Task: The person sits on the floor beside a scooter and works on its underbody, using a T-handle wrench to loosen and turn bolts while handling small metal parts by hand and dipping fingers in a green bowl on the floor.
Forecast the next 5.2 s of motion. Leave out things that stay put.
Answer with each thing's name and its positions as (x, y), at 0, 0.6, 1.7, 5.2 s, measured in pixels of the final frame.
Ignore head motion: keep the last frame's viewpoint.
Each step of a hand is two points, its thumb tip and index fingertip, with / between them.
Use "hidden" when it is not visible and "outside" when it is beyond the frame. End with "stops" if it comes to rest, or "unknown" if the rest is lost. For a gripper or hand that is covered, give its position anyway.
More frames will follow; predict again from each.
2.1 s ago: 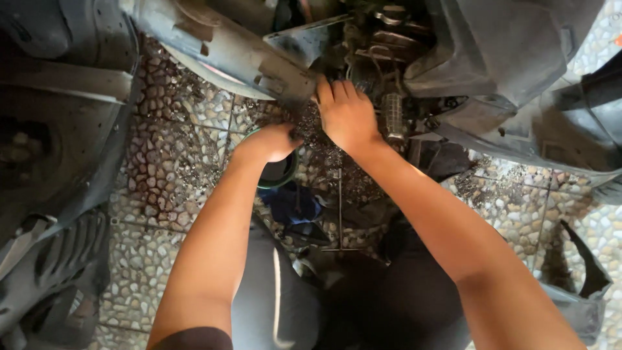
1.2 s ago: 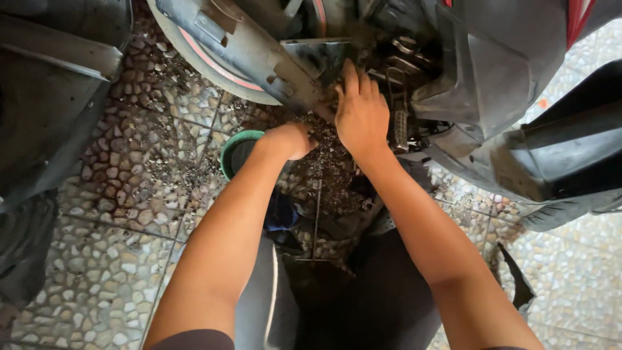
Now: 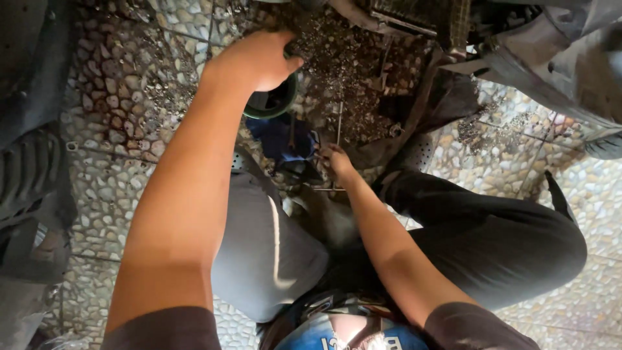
right hand: (322, 151)/(321, 148) (334, 161)/(345, 160) (337, 144)/(344, 136) (316, 140)/(315, 146)

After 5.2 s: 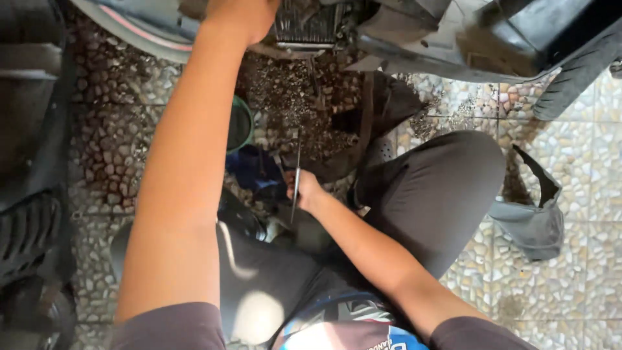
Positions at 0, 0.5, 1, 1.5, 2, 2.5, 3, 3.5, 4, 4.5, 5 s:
metal T-handle socket wrench: (297, 173) (294, 189) (291, 171) (301, 163) (299, 162) (306, 159) stops
right hand: (292, 172)/(290, 176) (289, 179)/(289, 184) (292, 168)/(285, 170) (298, 180)/(297, 179) (299, 182)/(304, 181) (279, 149)/(284, 145) (280, 146)/(282, 139) (280, 145)/(285, 142) (241, 111)/(253, 102) (243, 114)/(250, 103) (230, 97)/(237, 95)

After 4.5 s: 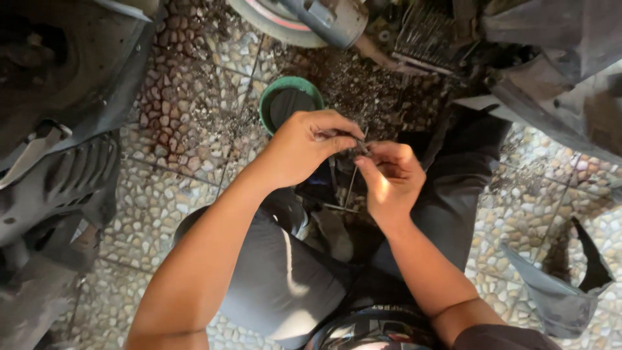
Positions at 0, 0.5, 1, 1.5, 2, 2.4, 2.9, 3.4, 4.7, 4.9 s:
metal T-handle socket wrench: (352, 177) (352, 177) (352, 177) (364, 166) (353, 166) (366, 174) (401, 144) (385, 151) (439, 173) (448, 183)
small metal bolt: (361, 146) (350, 124) (329, 121) (321, 104) (315, 100) (313, 99) (297, 86) (299, 93) (410, 166) (426, 173)
left hand: (351, 145)/(358, 137) (349, 119)/(352, 103) (336, 110)/(337, 101) (309, 100)/(318, 87) (302, 98)/(314, 92) (300, 92)/(312, 81) (282, 78)/(294, 62) (284, 86)/(297, 73) (398, 167)/(407, 157) (407, 179)/(420, 172)
right hand: (358, 158)/(372, 150) (349, 134)/(356, 131) (360, 156)/(365, 145) (350, 195)/(356, 196) (342, 183)/(352, 185) (370, 171)/(365, 181) (395, 143)/(399, 152) (383, 158)/(393, 151) (430, 150)/(425, 170) (431, 150)/(425, 170)

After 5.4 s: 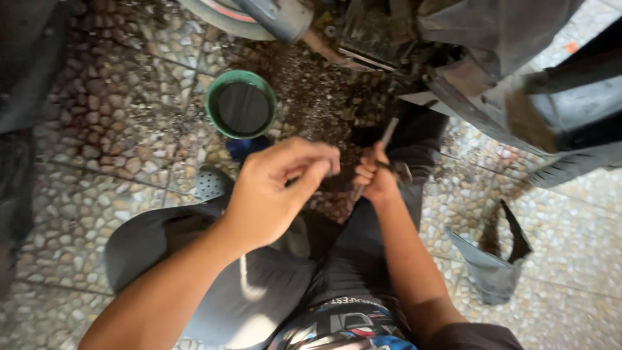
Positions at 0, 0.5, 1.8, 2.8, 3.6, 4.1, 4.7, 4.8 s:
metal T-handle socket wrench: (388, 166) (383, 159) (336, 205) (349, 157) (346, 155) (328, 149) (343, 92) (344, 80)
small metal bolt: (329, 163) hidden (320, 136) hidden hidden hidden hidden hidden
left hand: (326, 171)/(335, 163) (237, 77)/(284, 74) (276, 112)/(350, 122) (249, 85)/(248, 61) (299, 96)/(311, 90) (293, 73)/(301, 79) outside outside
right hand: (380, 144)/(375, 160) (391, 148)/(388, 168) (317, 167)/(313, 168) (380, 143)/(389, 150) (388, 193)/(376, 181) (356, 211)/(349, 198) (314, 169)/(305, 165) (310, 158)/(301, 153)

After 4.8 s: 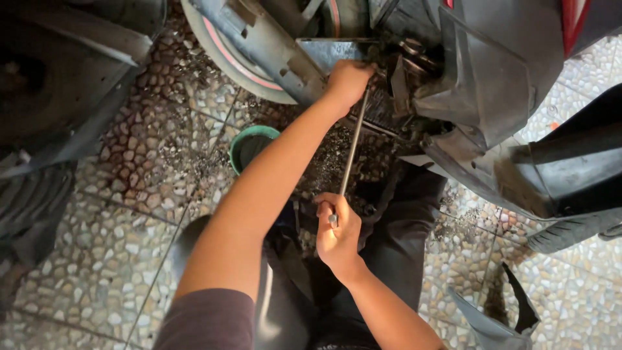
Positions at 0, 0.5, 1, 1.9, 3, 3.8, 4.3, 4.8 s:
metal T-handle socket wrench: (355, 144) (364, 120) (369, 116) (368, 107) (365, 110) (366, 88) (359, 90) (392, 99)
left hand: (375, 64)/(370, 77) (378, 55)/(383, 54) (365, 48)/(369, 52) (365, 40)/(369, 40) (360, 63)/(376, 41) (362, 63)/(375, 38) (358, 51)/(368, 34) (355, 129)/(351, 146)
right hand: (327, 203)/(319, 199) (331, 159)/(323, 157) (354, 153)/(345, 149) (355, 159)/(343, 155) (348, 163)/(337, 156) (354, 135)/(344, 131) (328, 132)/(324, 129) (397, 98)/(372, 92)

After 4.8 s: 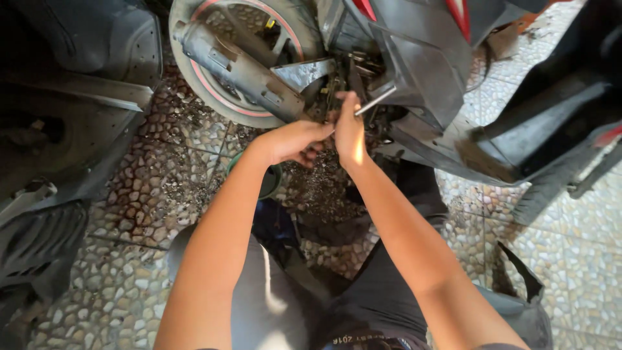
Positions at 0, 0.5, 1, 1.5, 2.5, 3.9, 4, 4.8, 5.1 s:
metal T-handle socket wrench: (350, 97) (310, 102) (312, 83) (309, 98) (317, 105) (319, 109) (319, 109) (315, 112) (312, 115)
left hand: (327, 124)/(329, 142) (297, 117)/(288, 101) (305, 115)/(320, 87) (336, 131)/(340, 111) (307, 143)/(319, 128) (317, 137)/(313, 101) (320, 140)/(334, 106) (314, 154)/(293, 114) (313, 147)/(291, 133)
right hand: (351, 94)/(335, 97) (338, 131)/(336, 130) (318, 110)/(310, 110) (313, 84)/(305, 89) (314, 89)/(308, 90) (313, 93)/(316, 98) (311, 95)/(315, 101) (313, 98)/(310, 99) (312, 97)/(307, 100)

